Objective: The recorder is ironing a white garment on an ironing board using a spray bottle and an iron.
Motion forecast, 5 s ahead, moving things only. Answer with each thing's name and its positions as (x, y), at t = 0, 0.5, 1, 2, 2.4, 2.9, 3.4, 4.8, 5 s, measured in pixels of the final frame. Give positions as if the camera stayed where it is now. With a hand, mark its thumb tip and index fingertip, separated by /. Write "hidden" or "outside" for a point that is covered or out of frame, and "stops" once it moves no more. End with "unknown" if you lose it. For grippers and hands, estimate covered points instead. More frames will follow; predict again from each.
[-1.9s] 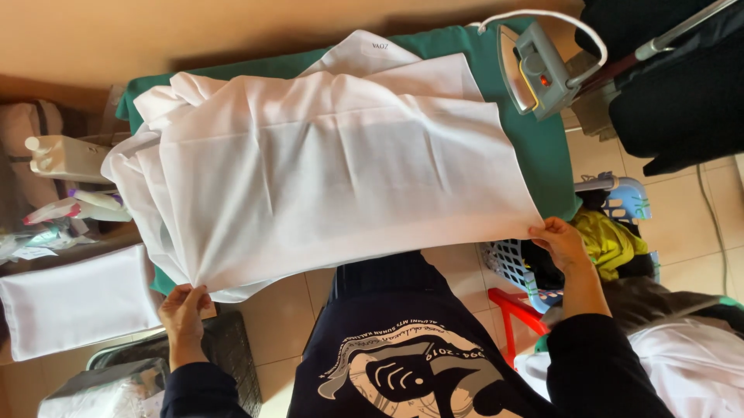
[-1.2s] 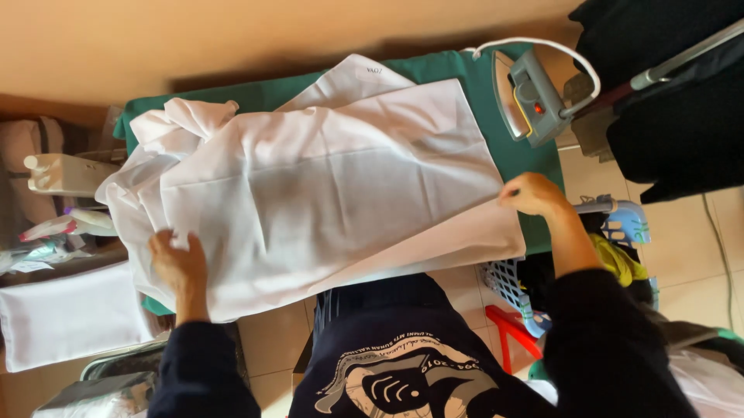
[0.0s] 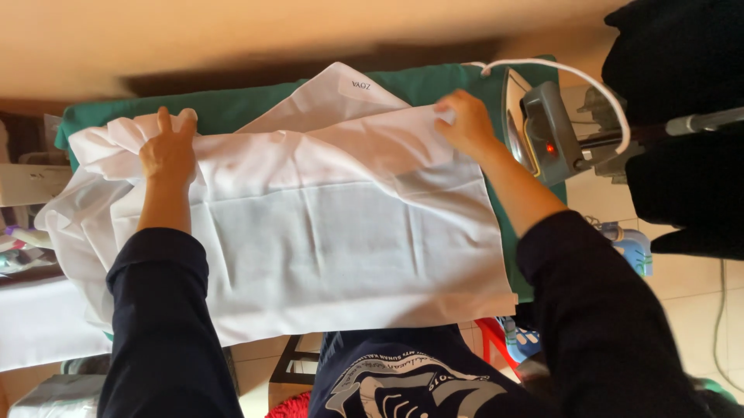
large white garment: (291, 215) (300, 205) (300, 192) (293, 197) (293, 197) (293, 197) (293, 197) (293, 197) (301, 207)
grey iron with white cord: (542, 130) (542, 130) (552, 117) (511, 157) (479, 221) (440, 166) (430, 246) (446, 171) (438, 243)
left hand: (178, 148)/(187, 114) (158, 136)/(155, 126) (293, 171)/(284, 138) (471, 192)/(475, 155) (413, 211)/(406, 184) (379, 254)/(372, 235) (351, 244)/(341, 229) (345, 212)/(337, 189) (312, 174)/(304, 146)
right hand: (436, 126)/(438, 113) (452, 79)/(449, 71) (534, 81)/(556, 56) (513, 137)/(540, 142) (467, 220)/(492, 217) (416, 175)/(436, 158) (408, 262)/(422, 244) (420, 178)/(440, 166) (408, 264)/(424, 250)

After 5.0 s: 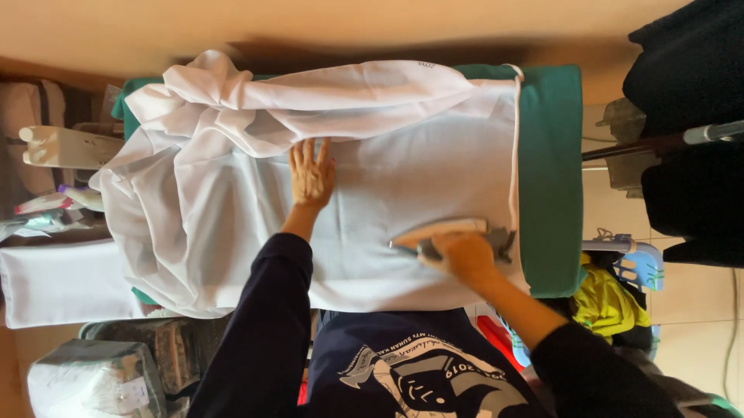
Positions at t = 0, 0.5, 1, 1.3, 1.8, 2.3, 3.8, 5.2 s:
large white garment: (316, 195) (313, 185) (326, 184) (314, 181) (312, 179) (330, 183) (307, 194) (282, 175)
grey iron with white cord: (448, 240) (392, 152) (377, 247) (352, 193) (344, 213) (344, 228) (262, 160) (245, 230)
left hand: (332, 162)/(326, 134) (266, 130)/(258, 81) (179, 211)/(118, 195) (143, 241)/(118, 223) (212, 240)/(211, 223) (212, 159)/(212, 160) (175, 297)/(159, 288) (178, 283)/(170, 270)
right hand: (420, 255)/(437, 243) (363, 160)/(388, 151) (349, 262)/(367, 249) (321, 205)/(343, 190) (314, 221)/(332, 208) (319, 239)/(340, 230) (231, 169)/(257, 153) (224, 251)/(238, 230)

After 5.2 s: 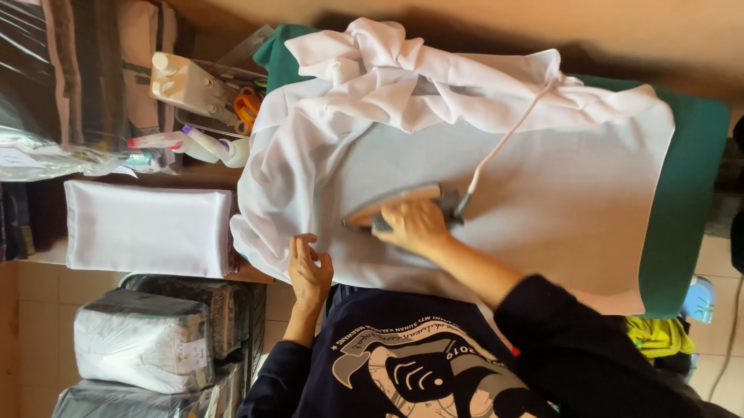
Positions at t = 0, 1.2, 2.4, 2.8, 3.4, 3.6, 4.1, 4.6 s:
large white garment: (436, 163) (438, 186) (460, 171) stops
grey iron with white cord: (401, 212) (445, 150) (426, 205) (510, 164) (505, 241) (542, 188) (520, 219) (592, 172)
left hand: (318, 254)/(315, 239) (326, 248)/(322, 230) (352, 216)/(349, 202) (411, 185)/(412, 168) (435, 163)/(421, 133) (439, 166)/(424, 134) (430, 163)/(416, 130) (480, 211)/(470, 176)
right hand: (376, 230)/(393, 211) (412, 161)/(437, 147) (400, 219)/(414, 203) (477, 164)/(504, 157) (474, 248)/(494, 242) (509, 188)/(531, 181) (492, 229)/(507, 216) (563, 166)/(589, 159)

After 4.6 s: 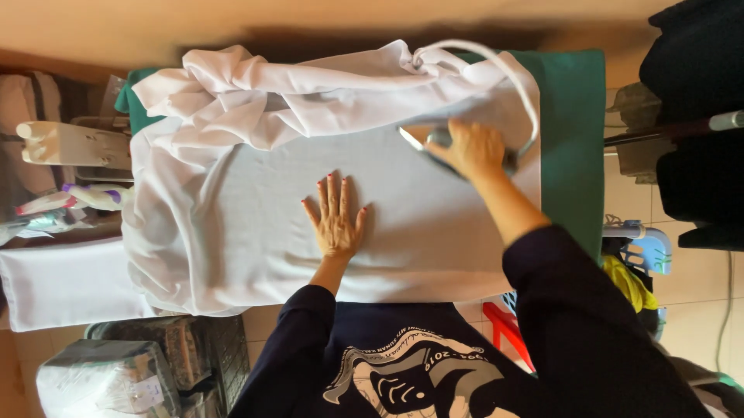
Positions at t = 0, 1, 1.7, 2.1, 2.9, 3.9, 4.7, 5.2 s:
large white garment: (325, 168) (325, 168) (325, 168) (325, 168) (325, 168) (325, 168) (325, 168) (314, 194)
grey iron with white cord: (456, 149) (486, 133) (508, 184) (507, 132) (410, 141) (330, 169) (510, 147) (533, 119)
left hand: (365, 209)/(343, 178) (361, 206)/(339, 176) (355, 205)/(331, 177) (354, 207)/(329, 178) (297, 216)/(277, 195) (237, 220)/(215, 200) (245, 216)/(225, 201) (236, 222)/(223, 211)
right hand: (426, 149)/(451, 136) (469, 141)/(498, 128) (501, 190)/(522, 180) (492, 139)/(521, 125) (362, 146)/(388, 131) (277, 168)/(301, 157) (508, 129)/(544, 123) (539, 101)/(570, 87)

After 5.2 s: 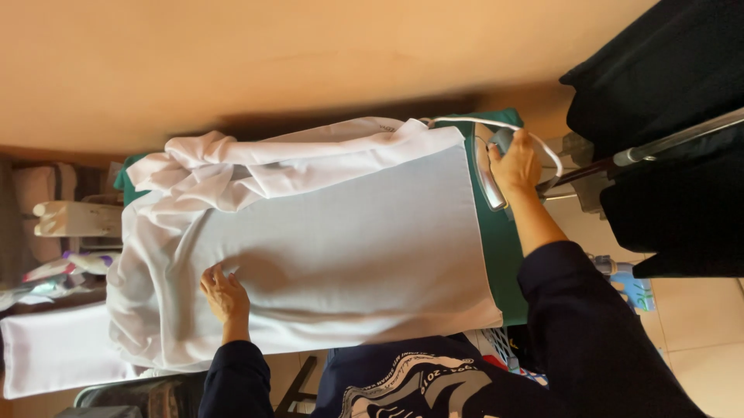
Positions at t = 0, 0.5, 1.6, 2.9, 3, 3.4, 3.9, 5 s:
grey iron with white cord: (502, 165) (514, 161) (514, 161) (514, 161) (514, 161) (503, 148) (472, 255) (414, 225)
left hand: (232, 275)/(221, 265) (208, 274)/(205, 277) (189, 389)/(187, 390) (436, 291)/(443, 255) (437, 293)/(445, 255) (454, 287)/(466, 249) (410, 276)/(404, 237) (348, 269)/(329, 242)
right hand: (492, 148)/(516, 135) (463, 232)/(482, 225) (496, 341)/(491, 333) (441, 118)/(443, 118) (446, 114)/(449, 112) (492, 128)/(515, 120) (456, 242)/(479, 238) (385, 234)/(405, 218)

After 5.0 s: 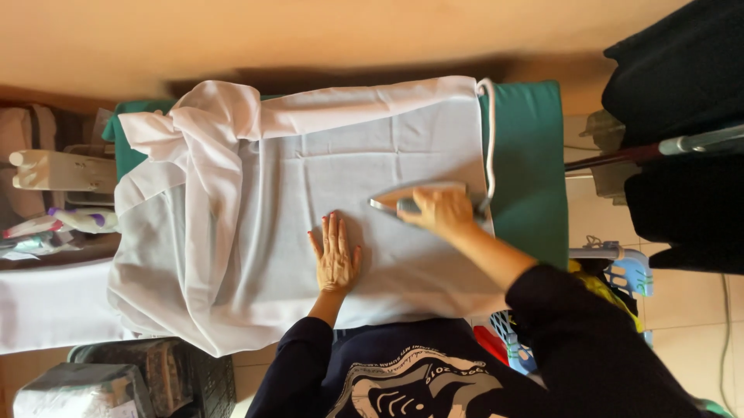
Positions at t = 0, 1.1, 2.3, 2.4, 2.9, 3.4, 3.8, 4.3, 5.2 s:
large white garment: (296, 211) (296, 211) (296, 211) (296, 211) (284, 219) (309, 209) (303, 211) (313, 208) (304, 209)
grey iron with white cord: (424, 204) (414, 150) (434, 242) (424, 260) (378, 147) (375, 254) (351, 147) (350, 251) (317, 236)
left hand: (357, 247)/(338, 219) (353, 250)/(331, 225) (343, 247)/(316, 226) (340, 246)/(315, 225) (182, 188)/(138, 183) (143, 170)/(139, 172) (91, 184)/(99, 180) (133, 179)/(124, 179) (138, 135)/(138, 133)
right hand: (401, 215)/(422, 199) (389, 155)/(413, 142) (409, 266)/(425, 245) (399, 289)/(410, 265) (330, 153)/(359, 138) (324, 276)/(343, 258) (289, 146)/(317, 131) (293, 273)/(311, 256) (258, 257)/(276, 241)

